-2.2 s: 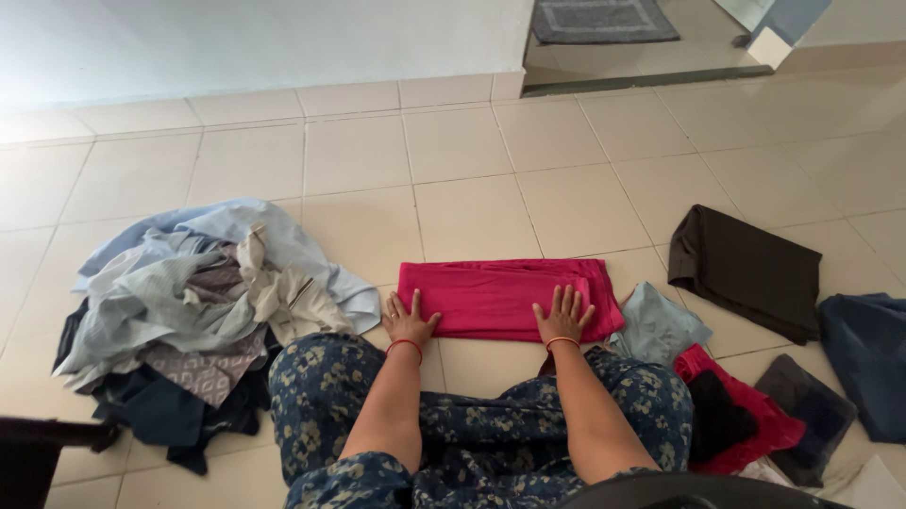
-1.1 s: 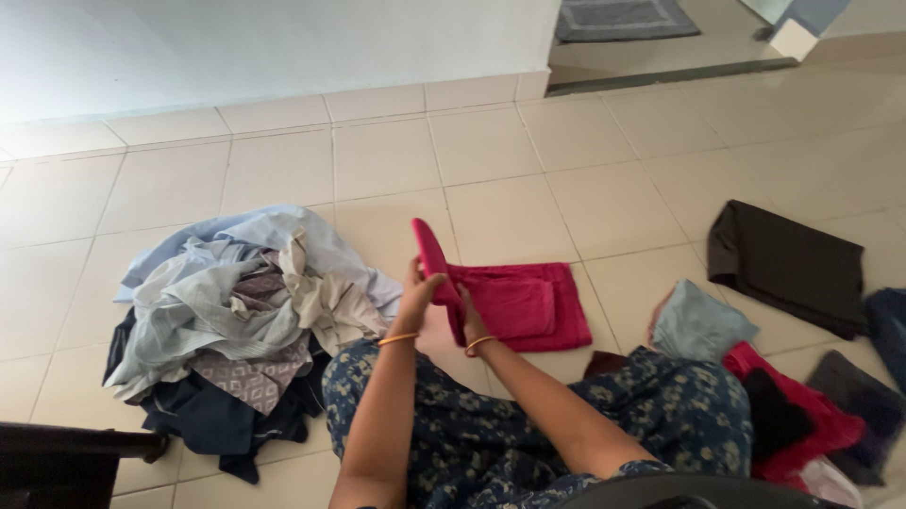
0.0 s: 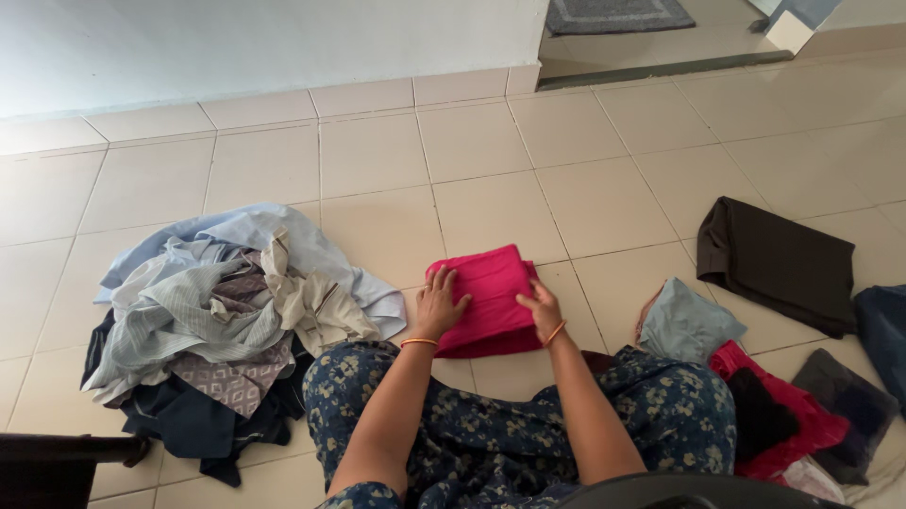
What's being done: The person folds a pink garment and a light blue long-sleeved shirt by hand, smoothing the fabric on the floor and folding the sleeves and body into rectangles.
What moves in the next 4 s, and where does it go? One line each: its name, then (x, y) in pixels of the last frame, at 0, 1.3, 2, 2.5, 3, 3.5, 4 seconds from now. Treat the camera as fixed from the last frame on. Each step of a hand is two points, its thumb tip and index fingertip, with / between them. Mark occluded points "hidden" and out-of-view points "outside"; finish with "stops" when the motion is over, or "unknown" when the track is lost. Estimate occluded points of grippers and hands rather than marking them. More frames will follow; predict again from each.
pink garment: (486, 300) (512, 300) (513, 297) (518, 309) stops
left hand: (470, 298)/(453, 269) (478, 345)/(500, 297) (457, 330)/(483, 289) (463, 324)/(485, 291) (506, 304)/(501, 278) (508, 299)/(495, 277) (491, 315)/(465, 289)
right hand: (515, 294)/(517, 277) (566, 291)/(559, 278) (555, 286)/(565, 298) (556, 307)/(566, 314) (512, 302)/(515, 275) (508, 307)/(529, 282) (546, 305)/(577, 284)

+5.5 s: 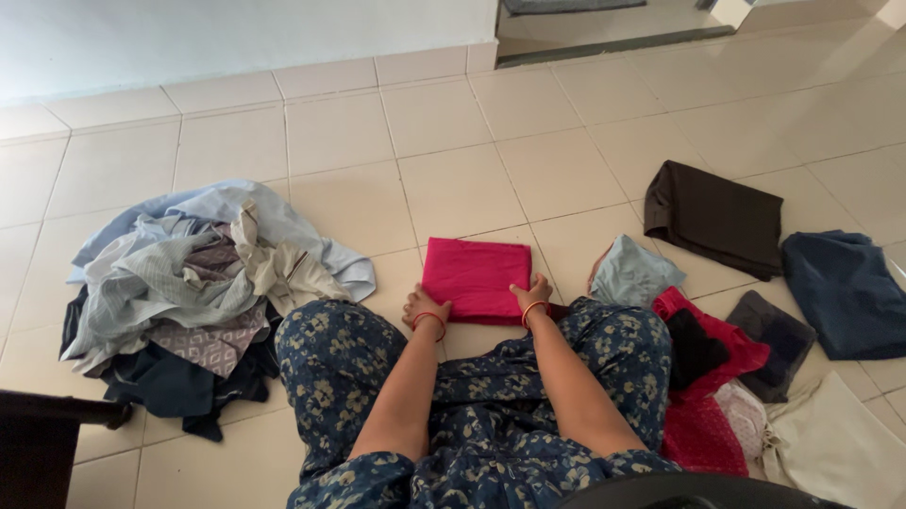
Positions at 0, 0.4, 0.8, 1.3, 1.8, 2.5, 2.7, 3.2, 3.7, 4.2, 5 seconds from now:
pink garment: (477, 280) (476, 278) (472, 276) (547, 258) (811, 396) (730, 489) (716, 488) (742, 501) (778, 484) stops
red dotted garment with black cloth: (704, 344) (704, 344) (704, 344) (704, 344) (704, 344) (704, 344) (704, 344) (704, 344) (704, 344) (702, 334) (785, 405)
left hand: (451, 303)/(415, 283) (427, 275)/(411, 278) (457, 280)/(444, 285) (449, 275)/(436, 268) (447, 269)/(436, 264) (451, 271)/(442, 265) (453, 270)/(444, 264) (458, 278)/(451, 271) (463, 280)/(456, 274) (464, 287)/(456, 280) (566, 314)/(570, 304)
right hand: (509, 281)/(540, 266) (505, 271)/(499, 272) (494, 284)/(490, 280) (571, 273)/(570, 267) (829, 422)/(849, 410) outside outside (649, 432)/(701, 413) (678, 381)/(710, 357) (663, 341)/(670, 314) (823, 429)/(823, 400)

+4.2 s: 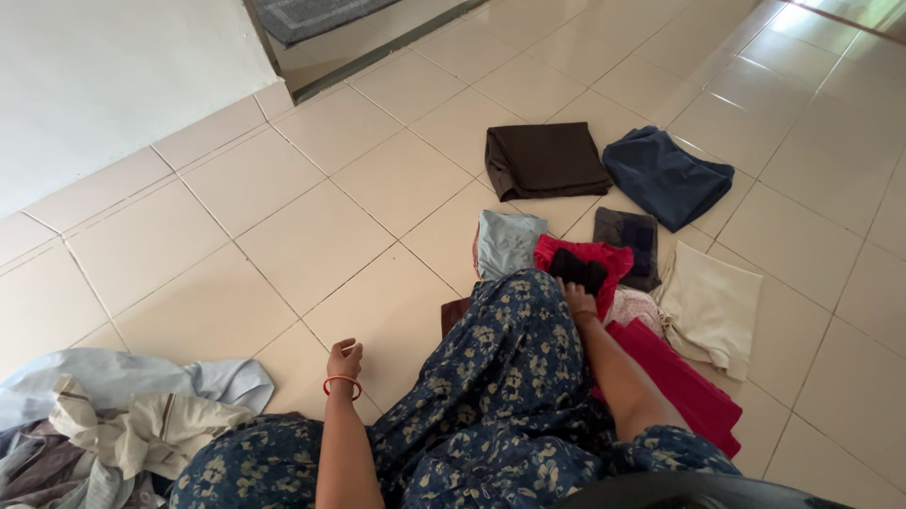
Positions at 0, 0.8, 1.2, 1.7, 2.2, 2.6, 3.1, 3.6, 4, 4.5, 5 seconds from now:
pink garment: (677, 379) (677, 379) (679, 408) (691, 409) (580, 239) (613, 259) (688, 410) (685, 405) (593, 343) hidden hidden
red dotted garment with black cloth: (582, 270) (666, 301) (783, 375) (796, 389) (676, 370) (663, 387) hidden hidden hidden hidden hidden
cream shirt with dark stripes: (142, 427) (142, 427) (142, 427) (142, 427) (142, 427) (142, 427) (142, 427) (142, 427) (142, 427) (125, 437) (123, 440)
left hand: (364, 336)/(355, 332) (467, 314)/(468, 302) (633, 355)/(608, 319) (647, 375)/(644, 361) (564, 246)/(540, 206) (618, 286)/(591, 240) (642, 375)/(644, 334) (622, 382)/(637, 341) (481, 331)/(483, 314) (155, 395)/(116, 404) (168, 392)/(104, 420)
right hand: (557, 291)/(553, 265) (691, 306)/(682, 282) (804, 401)/(804, 375) (812, 410)/(828, 390) (644, 404)/(645, 373) (634, 396)/(654, 367) (783, 422)/(754, 403) (642, 374)/(676, 352) (552, 343)/(566, 315) (420, 369)/(422, 360) (423, 366)/(423, 354)

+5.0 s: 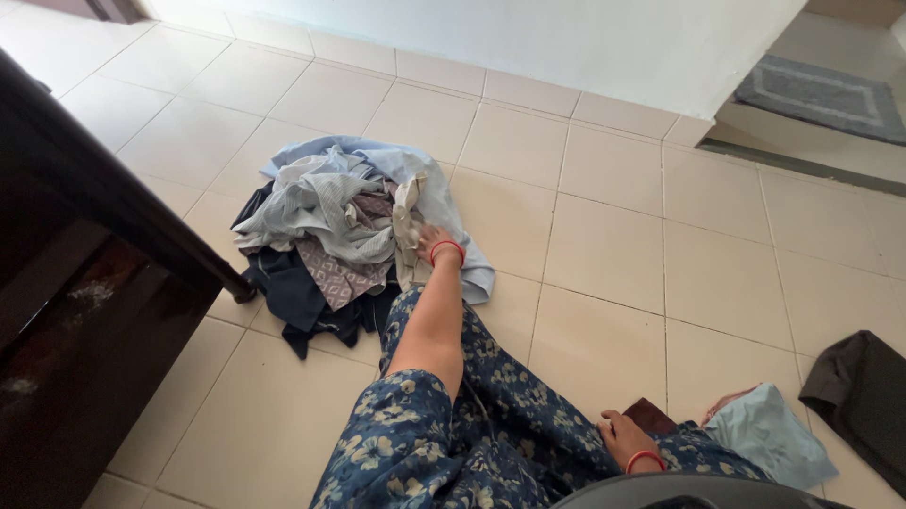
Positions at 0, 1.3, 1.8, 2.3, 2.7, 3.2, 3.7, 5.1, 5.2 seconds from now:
light blue long-sleeved shirt: (403, 167) (403, 167) (469, 181) (347, 248) (561, 274) (647, 357) (584, 298) stops
folded grey-blue cloth: (772, 436) (772, 436) (772, 436) (772, 436) (772, 436) (772, 436) (772, 436) outside outside
cream shirt with dark stripes: (413, 238) (361, 266) stops
left hand: (453, 239)/(419, 218) (487, 261)/(505, 237) (454, 191)/(452, 172) (399, 230)/(395, 223) (638, 252)/(652, 242) (577, 272)/(567, 248) (548, 280)/(546, 261) (512, 314)/(517, 281) (511, 306)/(516, 283)
right hand: (597, 419)/(602, 411) (605, 419)/(609, 414) (602, 421)/(604, 415) (598, 417)/(601, 412) (603, 412)/(608, 403) (606, 413)/(618, 392) (640, 436)/(618, 382) outside/(775, 490) outside

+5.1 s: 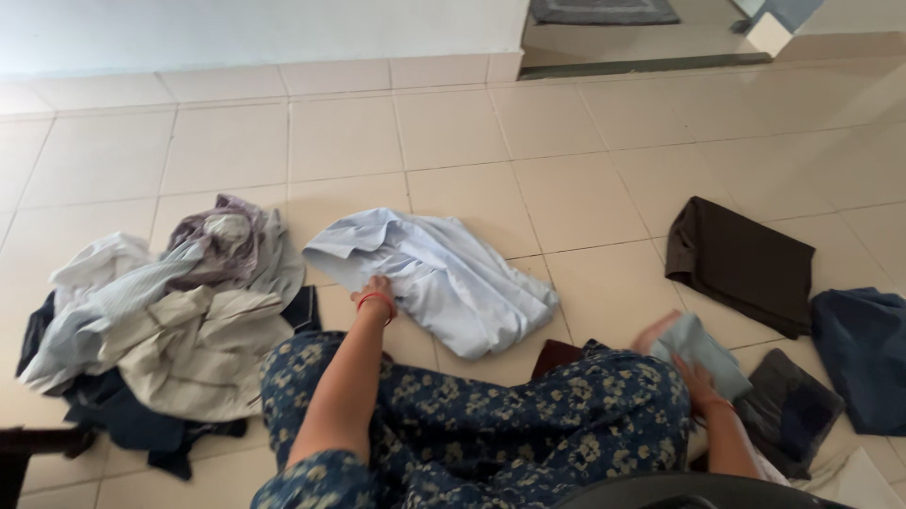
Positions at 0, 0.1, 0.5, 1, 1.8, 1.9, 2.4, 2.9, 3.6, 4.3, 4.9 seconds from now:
light blue long-sleeved shirt: (442, 280) (436, 280) (437, 279) (440, 293) (428, 292) (434, 289) (446, 284) (448, 301) (397, 266) (394, 261) (508, 270)
folded grey-blue cloth: (701, 355) (707, 365) (700, 366) (710, 383) stops
left hand: (392, 314)/(383, 279) (386, 307)/(383, 282) (387, 264)/(385, 267) (377, 239)/(386, 237) (389, 265)/(385, 230) (384, 257)/(381, 240) (363, 259)/(369, 250) (431, 265)/(434, 238) (304, 221)/(316, 205) (298, 222)/(294, 198) (381, 282)/(371, 278)
right hand: (658, 385)/(658, 353) (670, 397)/(667, 367) (679, 376)/(683, 355) (445, 306)/(445, 271) (433, 240)/(439, 246) (445, 238)/(449, 238) (519, 230)/(509, 223) (499, 249)/(485, 252) (422, 298)/(445, 268) (478, 257)/(479, 251) (698, 252)/(663, 255)

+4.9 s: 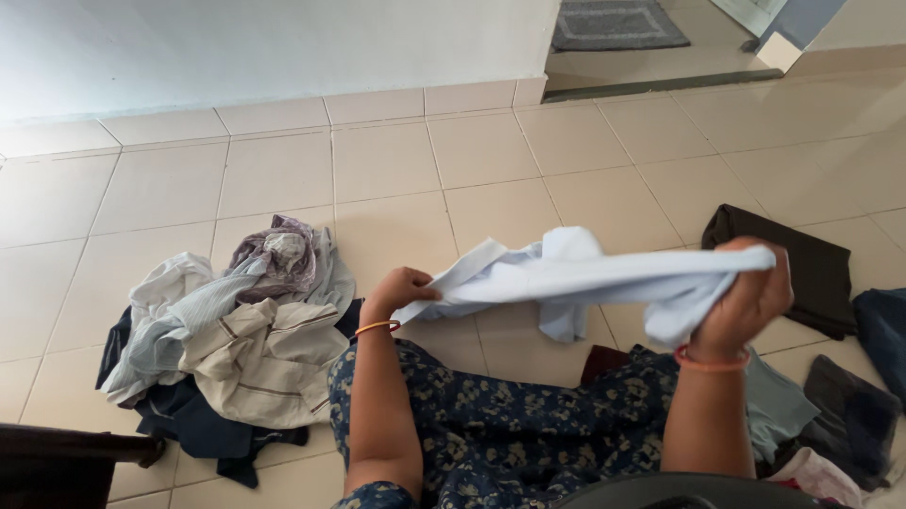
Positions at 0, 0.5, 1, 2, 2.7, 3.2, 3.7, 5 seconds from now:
light blue long-sleeved shirt: (566, 280) (600, 293) (843, 151) (543, 264) (536, 258) (554, 277) (555, 278) (561, 264)
left hand: (435, 296)/(425, 292) (479, 236)/(483, 224) (641, 22)/(657, 6) (453, 310)/(456, 290) (441, 312)/(443, 302) (443, 316)/(437, 313) (470, 311)/(466, 301) (503, 310)/(501, 312)
right hand: (768, 252)/(731, 257) (769, 263)/(758, 256) unknown

